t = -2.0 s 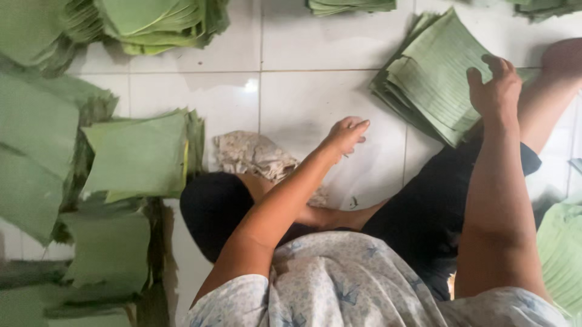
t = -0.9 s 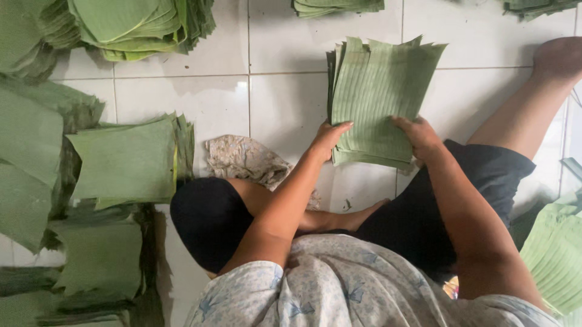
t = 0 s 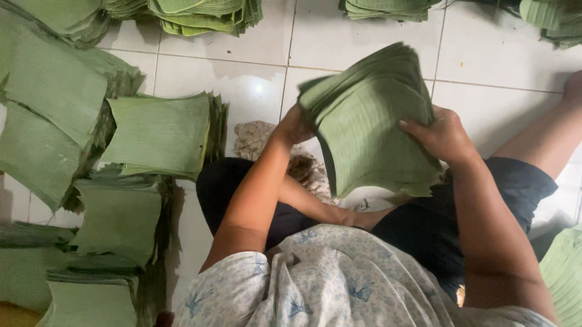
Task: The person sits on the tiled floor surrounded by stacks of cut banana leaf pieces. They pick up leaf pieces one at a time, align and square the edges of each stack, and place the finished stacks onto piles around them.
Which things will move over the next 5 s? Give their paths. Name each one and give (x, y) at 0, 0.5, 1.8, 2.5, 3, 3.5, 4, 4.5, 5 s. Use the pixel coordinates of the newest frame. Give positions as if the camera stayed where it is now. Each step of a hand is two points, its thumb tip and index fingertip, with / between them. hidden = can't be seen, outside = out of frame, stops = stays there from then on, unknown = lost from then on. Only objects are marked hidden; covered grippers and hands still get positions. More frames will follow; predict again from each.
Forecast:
stack of banana leaf pieces: (373, 123) (361, 112) (263, 66) (102, 195) (140, 144) (172, 200) (224, 222) (218, 230) (218, 230)
left hand: (316, 85)/(338, 85) (340, 111)/(335, 101) (240, 69)/(222, 57) (75, 206)/(59, 215) (94, 152)/(92, 149) (164, 204)/(159, 205) (218, 220)/(211, 220) (213, 264)/(199, 261) (225, 274)/(209, 270)
right hand: (402, 124)/(407, 117) (376, 111)/(380, 103) (356, 127)/(352, 126) (369, 127)/(368, 129) (370, 128)/(369, 129) (373, 127)/(369, 133) (379, 117)/(380, 117) (344, 93)/(345, 89) (299, 132)/(302, 129)

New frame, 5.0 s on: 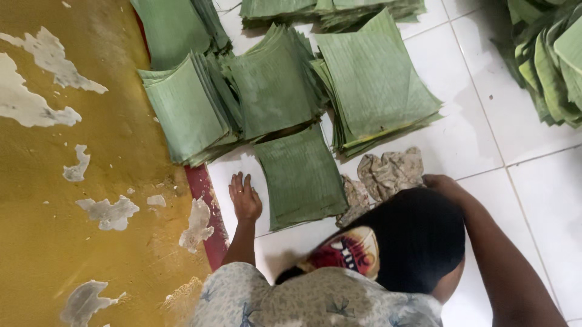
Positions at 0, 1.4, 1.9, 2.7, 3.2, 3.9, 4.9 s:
bundle of banana leaf pieces: hidden outside outside outside outside (573, 233) outside
crumpled beige rag: (387, 175) (387, 175) (434, 296) outside stops
left hand: (252, 189)/(249, 173) (459, 186)/(463, 162) outside (577, 307)/outside (534, 250)/(573, 212) (521, 211)/(543, 190) (534, 212)/(557, 182)
right hand: (418, 189)/(421, 189) (573, 230)/outside outside outside (554, 262)/(579, 249) (544, 240)/(557, 231) outside

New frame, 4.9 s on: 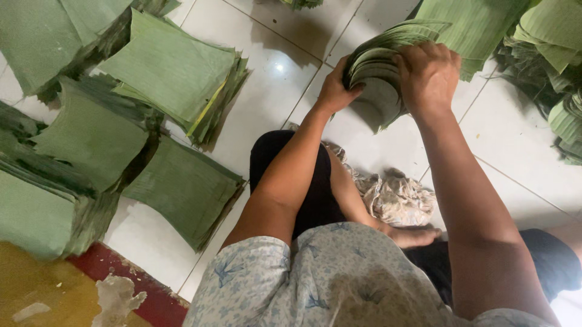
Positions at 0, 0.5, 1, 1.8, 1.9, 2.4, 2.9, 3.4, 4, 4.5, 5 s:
bundle of banana leaf pieces: (387, 65) (385, 87) (392, 74) (395, 83) (397, 79) (391, 76) (391, 88) (390, 94) (390, 84) (394, 90) (400, 81)
stack of banana leaf pieces: hidden hidden (503, 123) (492, 129) stops
left hand: (365, 83)/(358, 50) (362, 80)/(357, 55) (356, 77)/(352, 64) (358, 88)/(359, 68) (358, 89)/(360, 70) (361, 93)/(365, 68) (371, 99)/(366, 67) (366, 91)/(364, 70) (355, 88)/(357, 74) (354, 95)/(357, 85) (363, 90)/(366, 69)

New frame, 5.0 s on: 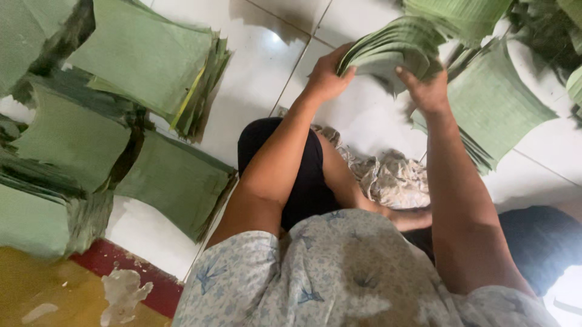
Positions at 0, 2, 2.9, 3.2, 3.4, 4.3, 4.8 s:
bundle of banana leaf pieces: (393, 53) (390, 53) (387, 52) (384, 75) (411, 49) (390, 69) (391, 74)
left hand: (354, 64)/(356, 40) (351, 53)/(352, 39) (350, 54)/(351, 42) (360, 67)/(366, 56) (355, 62)/(361, 37) (351, 75)/(362, 52) (359, 73)/(365, 60)
right hand: (399, 64)/(410, 47) (524, 136)/(566, 129) (415, 57)/(423, 45) (415, 65)/(422, 50) (427, 64)/(443, 50) (391, 89)/(393, 75) (410, 87)/(410, 78)

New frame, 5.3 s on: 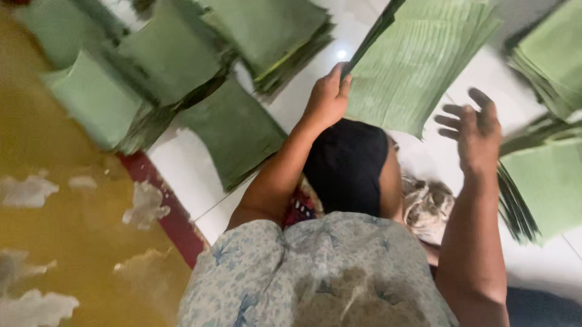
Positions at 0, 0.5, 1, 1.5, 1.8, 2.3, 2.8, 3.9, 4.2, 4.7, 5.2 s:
bundle of banana leaf pieces: (414, 59) (179, 63) (183, 69) (174, 61) stops
stack of banana leaf pieces: (544, 182) (544, 182) (544, 182) (544, 182) (544, 182) (523, 183) (510, 172) (499, 142) (492, 140) (473, 150) (248, 110)
left hand: (346, 77)/(342, 64) (153, 67)/(138, 66) (156, 76)/(149, 67) (211, 97)/(209, 102) (274, 86)/(274, 73) (421, 161)/(429, 156) (463, 156)/(482, 97) (458, 131)/(468, 115) (448, 129)/(461, 114) (438, 125)/(444, 108) (216, 103)/(207, 90)
right hand: (466, 112)/(471, 99) (448, 157)/(453, 146) (447, 166)/(454, 159) (444, 170)/(451, 163) (488, 203)/(479, 197) (535, 217)/(514, 207) (513, 205)/(520, 199) (514, 158)/(531, 148) (492, 157)/(503, 148) (499, 162)/(509, 142) (486, 173)/(487, 161)

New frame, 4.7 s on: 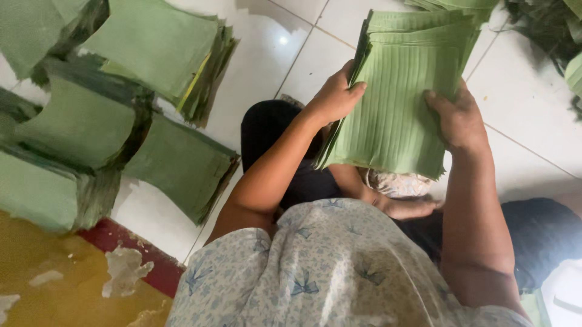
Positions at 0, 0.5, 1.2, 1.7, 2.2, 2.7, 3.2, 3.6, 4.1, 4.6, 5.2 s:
stack of banana leaf pieces: (400, 95) (177, 140) (177, 160) (176, 165) stops
bundle of banana leaf pieces: hidden hidden hidden hidden outside outside outside (448, 15) (436, 87) (412, 56) (377, 71)
left hand: (363, 83)/(363, 64) (150, 144)/(138, 134) (166, 169)/(144, 165) (194, 146)/(180, 132) (367, 22)/(358, 3) (374, 54)/(366, 39) (425, 69)/(438, 15) (435, 75)/(438, 58) (406, 61)/(405, 31) (369, 68)/(371, 18) (361, 61)/(359, 55)
right hand: (428, 97)/(431, 74) (427, 110)/(426, 96) (421, 135)/(422, 124) (428, 128)/(429, 123) (426, 42)/(439, 20) (433, 15)/outside (509, 18)/(516, 7) (506, 48)/(502, 38) (471, 88)/(521, 45) (408, 81)/(415, 65) (393, 61)/(403, 60)

